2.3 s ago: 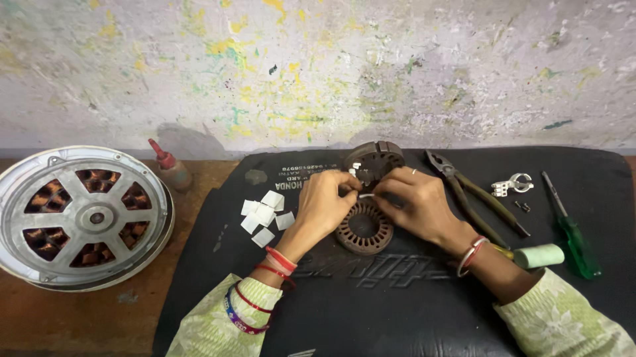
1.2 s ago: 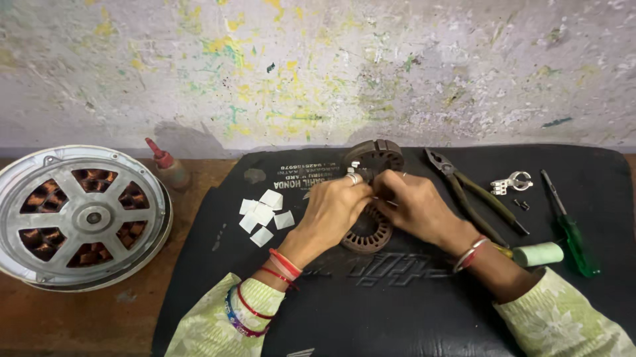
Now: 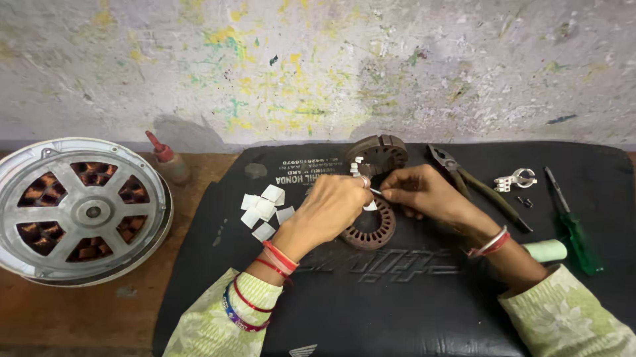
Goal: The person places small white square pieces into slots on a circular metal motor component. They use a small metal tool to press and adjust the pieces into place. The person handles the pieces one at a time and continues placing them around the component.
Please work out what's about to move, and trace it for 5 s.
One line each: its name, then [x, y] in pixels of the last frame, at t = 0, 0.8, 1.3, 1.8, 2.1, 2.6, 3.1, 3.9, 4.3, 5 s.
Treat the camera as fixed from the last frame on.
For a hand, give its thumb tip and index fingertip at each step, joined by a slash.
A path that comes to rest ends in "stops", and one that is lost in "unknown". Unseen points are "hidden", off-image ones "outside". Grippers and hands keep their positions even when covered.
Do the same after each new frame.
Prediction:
small white paper square: [371, 205] [373, 204] [374, 203] [373, 203] [373, 203] [372, 203] [375, 201] [379, 191] [379, 197] [388, 190]
yellow-handled screwdriver: [456, 207] [460, 186] [462, 184] [463, 186] [460, 187] [460, 185] [459, 186] [458, 178] [457, 178] [464, 174]
left hand: [359, 204]/[361, 203] [361, 203]/[363, 201] [356, 202]/[357, 203] [358, 201]/[364, 202] [357, 202]/[366, 200] [359, 201]/[363, 201] [364, 203]/[366, 201] [377, 206]/[381, 163] [369, 203]/[384, 174] [380, 196]/[376, 185]
right hand: [386, 196]/[383, 197] [390, 196]/[386, 190] [395, 197]/[391, 193] [395, 193]/[389, 191] [391, 193]/[387, 188] [393, 198]/[390, 196] [392, 204]/[387, 201] [390, 192]/[387, 182] [390, 197]/[385, 188] [402, 189]/[392, 181]

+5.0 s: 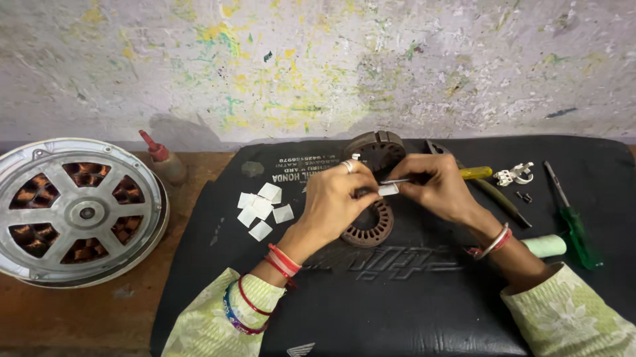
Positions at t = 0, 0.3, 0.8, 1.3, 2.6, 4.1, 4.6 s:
small white paper square: [388, 189] [382, 188] [377, 200] [377, 200] [377, 202] [374, 185] [375, 182]
yellow-handled screwdriver: [464, 174] [464, 174] [458, 182] [460, 185] [461, 185] [469, 202] [469, 202]
left hand: [380, 196]/[375, 185] [373, 192]/[369, 188] [360, 202]/[366, 200] [363, 202]/[367, 200] [361, 207]/[368, 201] [372, 181]/[372, 174] [374, 194]/[371, 172]
right hand: [401, 188]/[392, 180] [395, 190]/[392, 177] [392, 195]/[388, 186] [391, 196]/[391, 194] [392, 197]/[394, 197] [380, 198]/[379, 171] [384, 195]/[384, 170]

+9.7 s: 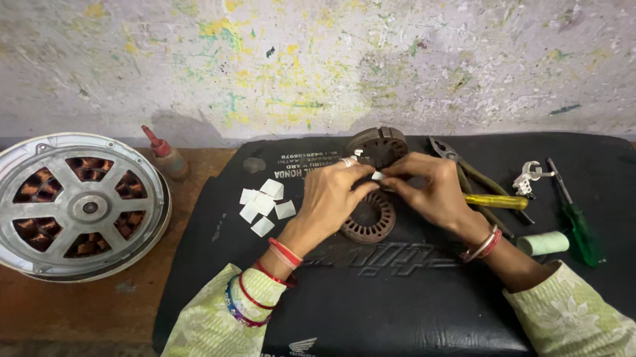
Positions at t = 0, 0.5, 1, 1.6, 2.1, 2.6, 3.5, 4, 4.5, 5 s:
left hand: [376, 185]/[371, 169] [359, 156]/[352, 132] [369, 163]/[362, 143] [367, 174]/[360, 147] [368, 173]/[359, 149] [370, 174]/[364, 152] stops
right hand: [389, 182]/[386, 171] [391, 177]/[393, 169] [388, 177]/[389, 169] [385, 173]/[387, 167] [382, 173]/[386, 166] [383, 172]/[387, 167] [382, 176]/[383, 168] [382, 174]/[384, 166] [380, 171]/[391, 166] [384, 178]/[391, 177]

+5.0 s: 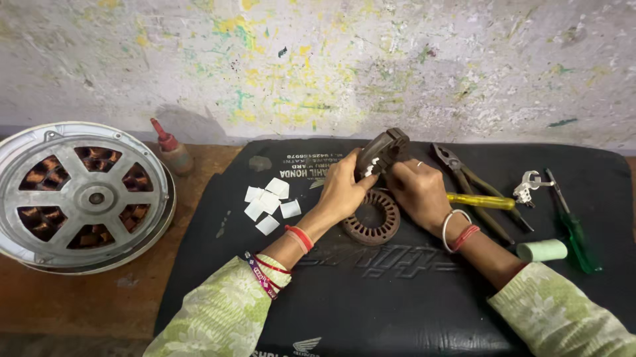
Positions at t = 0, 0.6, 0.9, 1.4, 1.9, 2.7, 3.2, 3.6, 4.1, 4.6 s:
left hand: [376, 175]/[371, 153] [376, 177]/[369, 156] [376, 177]/[364, 150] [377, 176]/[365, 148] [376, 176]/[366, 150] [376, 177]/[371, 153] [376, 177]/[369, 153] [376, 181]/[367, 146] [303, 160]/[306, 157] [282, 186]/[278, 170]

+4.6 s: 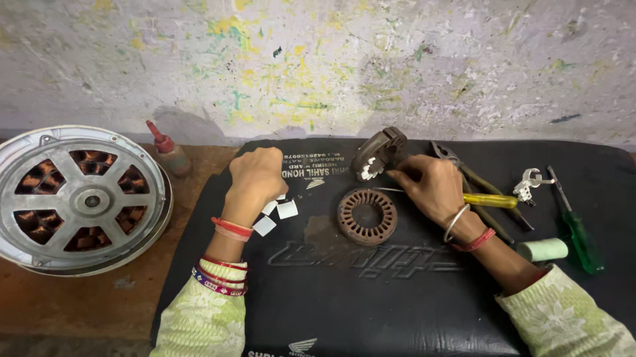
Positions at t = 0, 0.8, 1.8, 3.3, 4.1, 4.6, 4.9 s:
yellow-handled screwdriver: [466, 198] [493, 200] [473, 191] stops
left hand: [279, 186]/[274, 170] [383, 199]/[387, 199] [386, 215]/[384, 201] [375, 211]/[379, 205] stops
right hand: [392, 174]/[400, 169] [399, 202]/[402, 183] [400, 183]/[402, 176] [395, 197]/[397, 197] [394, 193]/[400, 192] [393, 200]/[408, 200] [398, 209]/[409, 207]

